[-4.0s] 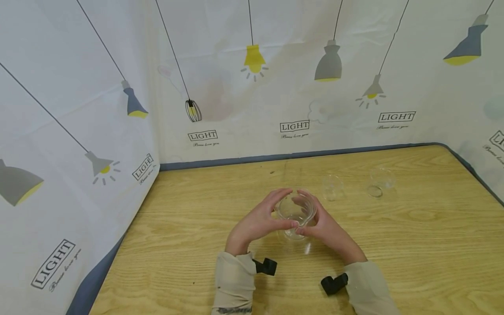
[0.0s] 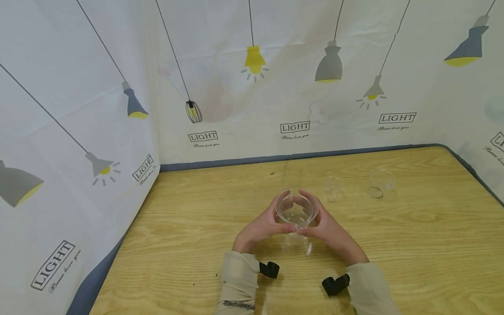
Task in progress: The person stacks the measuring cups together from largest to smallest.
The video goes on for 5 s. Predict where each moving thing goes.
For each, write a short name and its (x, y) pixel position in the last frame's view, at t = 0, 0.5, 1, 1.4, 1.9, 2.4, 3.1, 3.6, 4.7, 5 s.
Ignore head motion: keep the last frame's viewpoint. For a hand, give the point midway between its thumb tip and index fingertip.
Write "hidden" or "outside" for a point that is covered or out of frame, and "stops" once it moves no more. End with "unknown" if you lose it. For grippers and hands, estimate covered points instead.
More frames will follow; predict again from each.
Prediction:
right hand: (298, 207) (300, 207) (306, 205) (316, 196) (339, 185) (382, 185) (403, 189) (394, 186) (387, 178) (385, 177)

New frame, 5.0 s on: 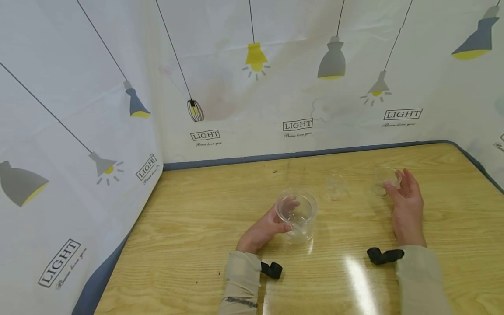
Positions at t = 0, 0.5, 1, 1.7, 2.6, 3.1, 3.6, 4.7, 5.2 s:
smaller clear plastic measuring cup: (387, 181) (387, 182) (386, 183) (386, 187) (388, 191) (388, 193) (390, 196) (388, 189) (388, 187)

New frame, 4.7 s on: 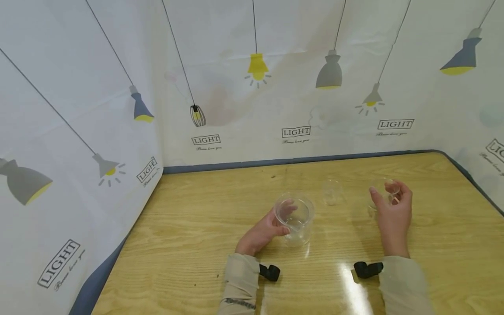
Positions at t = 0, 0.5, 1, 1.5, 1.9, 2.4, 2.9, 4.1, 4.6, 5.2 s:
smaller clear plastic measuring cup: (382, 194) (382, 192) (382, 190) (384, 186) (384, 184) (381, 182) (377, 180) (376, 179) (373, 178) (368, 180)
right hand: (377, 183) (377, 180) (376, 179) (376, 177) (377, 175) (374, 174) (370, 172) (367, 171) (363, 170) (359, 171)

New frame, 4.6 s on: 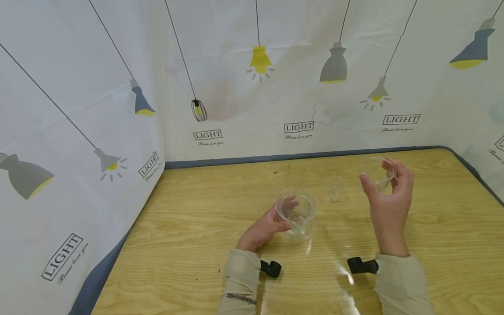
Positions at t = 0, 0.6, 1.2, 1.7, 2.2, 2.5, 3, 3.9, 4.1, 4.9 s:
smaller clear plastic measuring cup: (377, 175) (372, 176) (364, 177) (356, 178) (349, 178) (348, 179) (343, 179) (329, 183) (324, 185) (316, 188)
right hand: (367, 166) (362, 168) (355, 168) (348, 170) (341, 172) (339, 172) (334, 173) (321, 178) (317, 180) (309, 182)

